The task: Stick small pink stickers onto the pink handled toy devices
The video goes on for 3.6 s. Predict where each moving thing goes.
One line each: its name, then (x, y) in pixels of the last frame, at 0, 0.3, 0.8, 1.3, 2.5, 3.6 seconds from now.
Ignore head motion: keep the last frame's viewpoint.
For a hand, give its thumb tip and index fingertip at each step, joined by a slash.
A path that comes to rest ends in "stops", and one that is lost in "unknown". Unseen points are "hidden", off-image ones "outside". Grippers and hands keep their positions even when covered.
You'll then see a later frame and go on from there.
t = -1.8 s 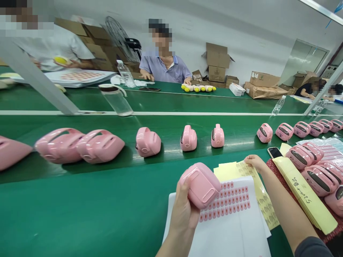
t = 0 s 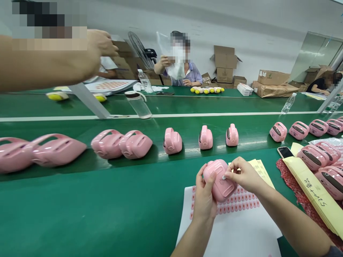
pink handled toy device: (220, 180) (217, 179) (205, 183) (207, 184) (197, 191) (212, 209)
left hand: (214, 168)/(206, 166) (203, 168)/(206, 166) (187, 177)/(193, 169) (194, 184)/(204, 172) (177, 192)/(188, 179) (198, 239)/(195, 193)
right hand: (223, 176)/(226, 176) (233, 167)/(230, 170) (241, 189)/(228, 180) (216, 181)/(228, 165) (227, 179)/(230, 163) (206, 206)/(202, 170)

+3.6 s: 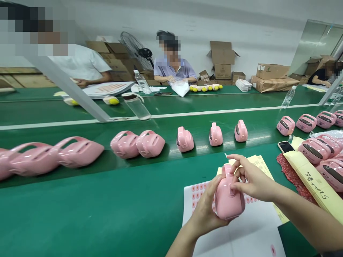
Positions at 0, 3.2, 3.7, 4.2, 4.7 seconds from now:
pink handled toy device: (229, 196) (252, 131) stops
pink handled toy device: (241, 132) (198, 206) (195, 210) (192, 202) (200, 186)
left hand: (226, 217)/(221, 179) (170, 213)/(179, 190) (160, 210)/(183, 187) (159, 196)/(177, 183) (172, 182)/(177, 168)
right hand: (232, 189)/(225, 159) (243, 161)/(246, 163) (235, 158)/(236, 156) (227, 159)/(234, 165) (187, 192)/(196, 193)

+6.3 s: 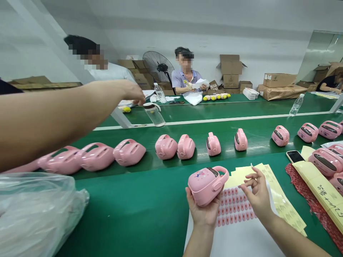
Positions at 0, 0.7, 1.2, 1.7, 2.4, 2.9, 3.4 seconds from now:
pink handled toy device: (207, 185) (217, 189) (216, 188) (203, 194) (223, 206) (223, 213) (223, 215)
left hand: (189, 186)/(201, 173) (203, 191)/(214, 177) (202, 190)/(214, 176) (183, 194)/(194, 180) (219, 236)/(208, 185) (208, 232)/(205, 193) (217, 247)/(212, 196)
right hand: (244, 184)/(251, 168) (231, 183)/(241, 172) (231, 188)/(235, 175) (235, 181)/(236, 163) (235, 187)/(234, 163) (227, 202)/(219, 174) (225, 201)/(216, 179)

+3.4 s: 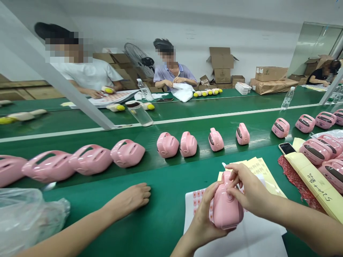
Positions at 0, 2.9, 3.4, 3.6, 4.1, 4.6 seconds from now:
pink handled toy device: (227, 203) (256, 133) stops
pink handled toy device: (215, 140) (192, 209) (194, 207) (196, 200) (210, 186) (207, 187)
left hand: (226, 229)/(218, 185) (165, 210)/(184, 193) (165, 203)/(175, 195) (163, 197)/(178, 183) (195, 179)/(194, 172) (194, 179)/(193, 172)
right hand: (231, 188)/(221, 169) (249, 158)/(251, 160) (251, 163)/(252, 162) (250, 163)/(255, 169) (209, 186)/(217, 188) (212, 185)/(215, 187)

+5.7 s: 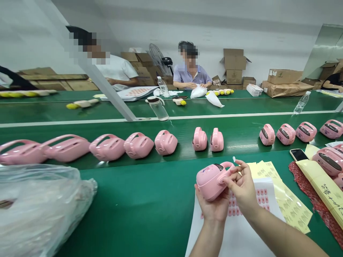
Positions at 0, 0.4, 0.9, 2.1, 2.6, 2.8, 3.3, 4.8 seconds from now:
pink handled toy device: (213, 181) (216, 180) (216, 181) (231, 200) (231, 199) (231, 199) (231, 200) (265, 134)
left hand: (202, 180)/(213, 168) (201, 182)/(214, 169) (205, 181)/(214, 169) (226, 222)/(223, 185) (232, 219)/(225, 182) (233, 219)/(224, 181) (235, 219)/(231, 189) unknown
right hand: (224, 177)/(236, 162) (229, 174)/(239, 165) (230, 180)/(237, 163) (235, 191)/(229, 163) (233, 189)/(236, 166) (233, 190)/(235, 167) (242, 186)/(239, 165) (277, 126)/(280, 123)

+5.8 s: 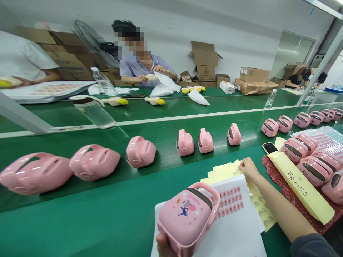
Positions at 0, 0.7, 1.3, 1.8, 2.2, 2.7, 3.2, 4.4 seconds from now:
pink handled toy device: (188, 218) (208, 192) (205, 191) (144, 216) (158, 211) (184, 199) (185, 199) (163, 220)
left hand: (154, 230)/(173, 200) (193, 186)/(191, 173) (190, 187)/(189, 174) (82, 243)/(116, 206) (117, 228)/(140, 198) (155, 209)/(179, 186) (158, 211)/(180, 187) (156, 253)/(134, 215)
right hand: (236, 163)/(236, 162) (211, 190)/(218, 189) (208, 189)/(210, 193) (204, 194)/(191, 183) (198, 196)/(199, 179) (186, 195)/(201, 172) (192, 192)/(196, 172) (196, 194)/(200, 169)

